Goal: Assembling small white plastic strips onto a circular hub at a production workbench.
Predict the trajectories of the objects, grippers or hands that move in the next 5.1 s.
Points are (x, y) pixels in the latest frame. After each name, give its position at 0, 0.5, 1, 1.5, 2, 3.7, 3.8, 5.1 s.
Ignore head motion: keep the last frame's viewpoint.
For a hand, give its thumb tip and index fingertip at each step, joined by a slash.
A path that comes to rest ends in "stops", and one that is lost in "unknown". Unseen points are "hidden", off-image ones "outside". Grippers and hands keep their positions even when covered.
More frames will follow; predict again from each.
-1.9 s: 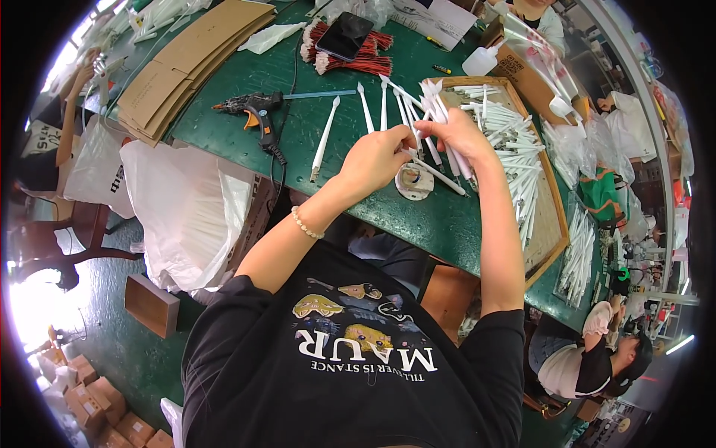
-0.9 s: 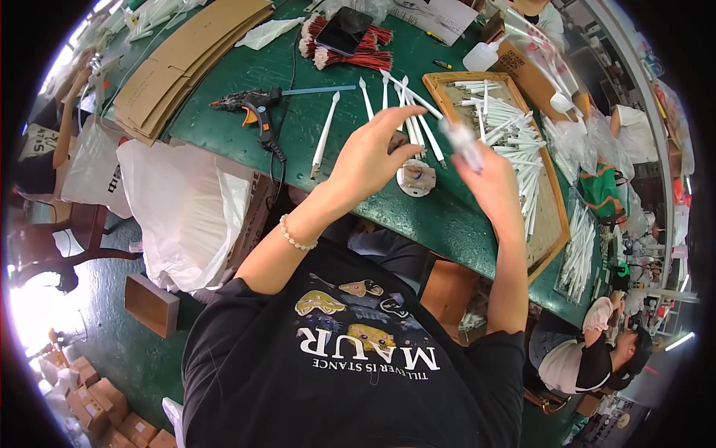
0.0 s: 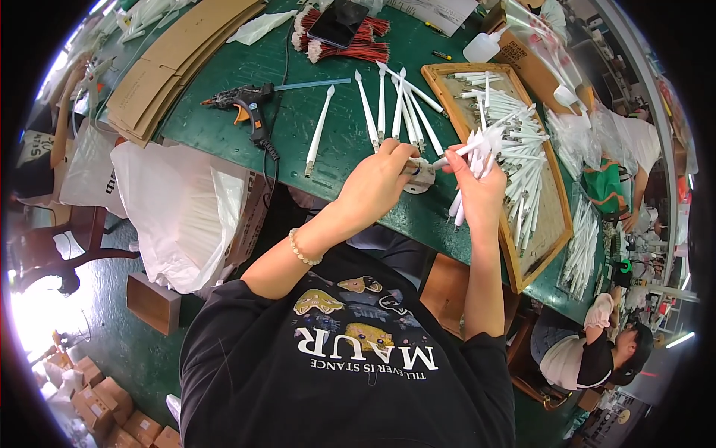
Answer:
bunch of white LED taper candles: (477, 168) (472, 165) (467, 162) (464, 159) (467, 135) (483, 160) (484, 158) (463, 145)
white LED taper candle: (463, 151) (464, 142) (458, 142) (452, 142) (449, 116) (406, 103) stops
left hand: (407, 176)/(412, 155) (396, 170)/(396, 156) stops
right hand: (451, 152)/(452, 151) (445, 149)/(447, 150) (443, 147)/(442, 148) (437, 148)/(440, 150) (439, 128)/(444, 130) (459, 146)/(463, 150) (458, 144)/(464, 149) (438, 132)/(451, 143)

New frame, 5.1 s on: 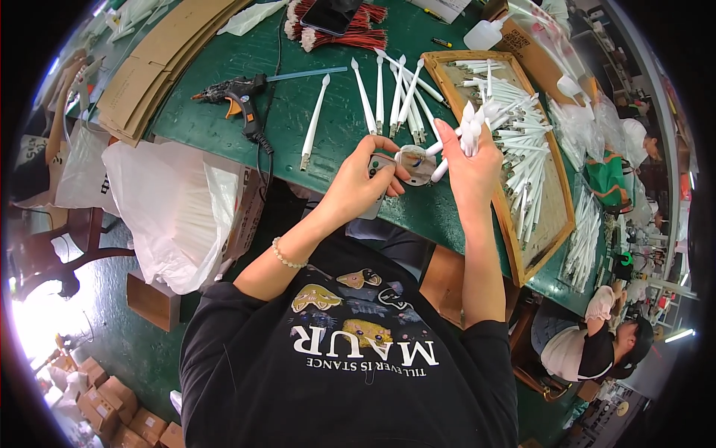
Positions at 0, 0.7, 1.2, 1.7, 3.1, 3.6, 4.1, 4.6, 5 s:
bunch of white LED taper candles: (467, 137) (465, 110) (494, 146) (484, 143) (461, 129) (491, 127) (497, 160) (470, 138) (458, 136)
small gray remote control: (377, 177) (377, 175) (380, 177) (377, 177) (374, 176) (381, 178) (401, 192) (385, 188) (385, 189)
left hand: (392, 166)/(395, 152) (392, 165)/(394, 152) (393, 167)/(397, 155) (393, 168)/(402, 144) (388, 162)/(391, 146) (405, 174)/(405, 155) (426, 192)/(422, 171) (400, 170)/(398, 157) (399, 171)/(399, 156)
right hand: (440, 122)/(454, 134) (446, 102)/(452, 118) (474, 139)/(473, 144) (460, 132)/(457, 134) (443, 119)/(445, 120) (479, 102)/(462, 106) (489, 140)/(470, 149) (456, 135)/(459, 134) (448, 135)/(449, 126)

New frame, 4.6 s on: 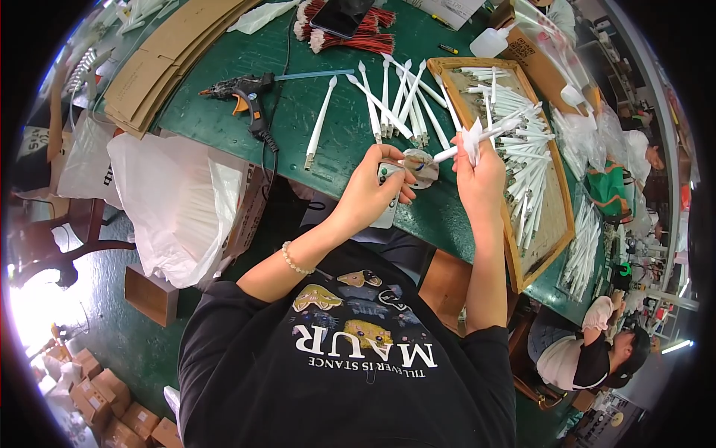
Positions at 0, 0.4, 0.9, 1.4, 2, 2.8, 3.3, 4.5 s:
bunch of white LED taper candles: (472, 143) (461, 141) (459, 141) (453, 100) (493, 167) (458, 149) (452, 144) (467, 157)
left hand: (402, 173)/(401, 160) (402, 173)/(402, 159) (401, 176)/(400, 158) (402, 174)/(403, 158) (421, 189)/(416, 166) (407, 175)/(405, 159) (405, 176)/(404, 159) (421, 192)/(417, 168)
right hand: (459, 140)/(462, 139) (451, 140)/(452, 131) (449, 140)/(450, 131) (445, 104)/(447, 119) (482, 143)/(462, 158) (444, 145)/(447, 142) (439, 140)/(445, 138) (489, 115)/(461, 132)

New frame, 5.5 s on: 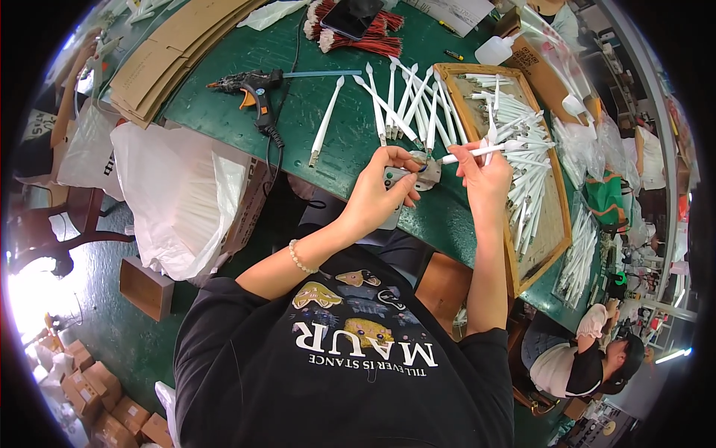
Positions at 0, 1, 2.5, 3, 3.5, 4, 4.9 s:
bunch of white LED taper candles: (489, 146) (475, 134) (461, 127) (463, 117) (461, 111) (474, 136) (469, 151)
left hand: (412, 177)/(409, 160) (407, 177)/(407, 157) (408, 181)/(409, 162) (409, 179)/(410, 162) (412, 179)/(415, 164) (429, 188)/(429, 170) (404, 178)/(406, 163)
right hand: (453, 145)/(460, 152) (447, 129)/(456, 151) (439, 128)/(444, 142) (439, 117)/(448, 137) (458, 106)/(473, 109) (486, 105)/(473, 95) (456, 143)/(459, 149)

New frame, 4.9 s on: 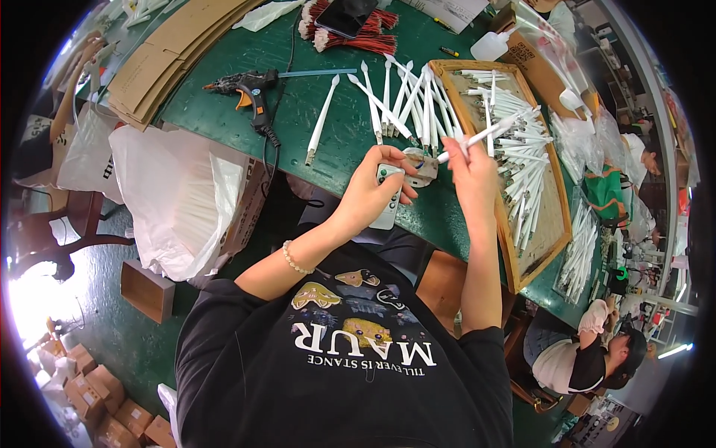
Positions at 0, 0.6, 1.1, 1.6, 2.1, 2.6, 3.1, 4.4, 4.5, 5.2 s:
bunch of white LED taper candles: (465, 147) (454, 140) (449, 135) (453, 116) hidden hidden hidden hidden hidden hidden
small gray remote control: (388, 194) (387, 193) (384, 195) (385, 194) (385, 192) (385, 191) (389, 195) (382, 194) (382, 194) (371, 181)
round white test hub: (421, 167) (419, 165) (417, 165) (422, 168) (422, 192) (419, 191) (420, 190) (423, 183) stops
white LED taper candle: hidden hidden hidden hidden (493, 172) (478, 173) (472, 170) (460, 156) (460, 152) hidden
left hand: (401, 175)/(402, 160) (401, 175)/(402, 160) (401, 176)/(400, 161) (412, 172)/(412, 151) (409, 193)/(417, 174) (397, 184)/(397, 164) (405, 194)/(405, 174) (396, 189)/(398, 174) (396, 188)/(398, 173) (399, 185)/(416, 165)
right hand: (453, 139)/(456, 145) (434, 134)/(441, 144) (431, 131)/(439, 138) (441, 116)/(452, 126) (484, 167)/(474, 170) (449, 171)/(446, 175) (444, 169)/(441, 173) (435, 164)/(436, 163) (437, 159)/(437, 159) (518, 221)/(526, 228)

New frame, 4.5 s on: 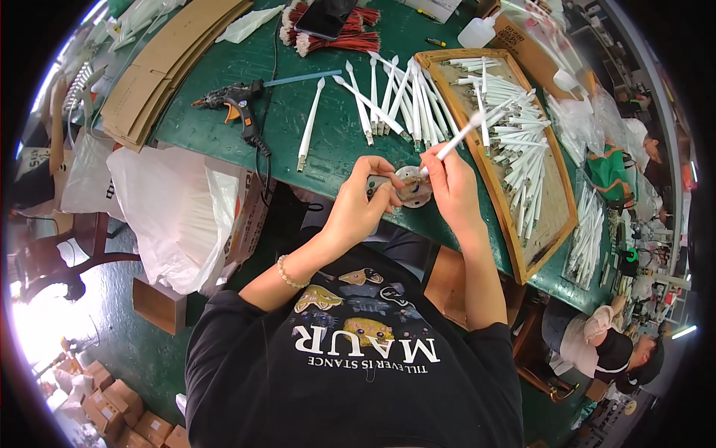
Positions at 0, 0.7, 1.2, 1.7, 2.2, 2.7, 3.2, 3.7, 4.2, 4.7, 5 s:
small gray remote control: (376, 194) (363, 182) (354, 174) (354, 178) (349, 180) (355, 182) (361, 185) (367, 187) stops
bunch of white LED taper candles: hidden hidden (534, 190) (535, 199) (581, 184) (515, 195) (514, 198) (506, 183) (467, 164) (458, 162) (460, 161)
left hand: (390, 187)/(391, 171) (393, 184)/(408, 161) (376, 174)/(377, 143) (373, 175)/(374, 147) (371, 174)/(372, 149) (377, 176)/(379, 152) (395, 183)/(406, 166) (404, 185)/(414, 166) (388, 174)/(391, 159) stops
right hand: (428, 154)/(429, 154) (520, 210)/(529, 216) (546, 191)/(544, 199) (527, 182)/(532, 188) (569, 182)/(573, 177) (499, 179)/(507, 174) (495, 182)/(503, 180) (484, 172)/(487, 169) (445, 167)/(455, 159) (442, 163)/(451, 150) (442, 162)/(451, 153)

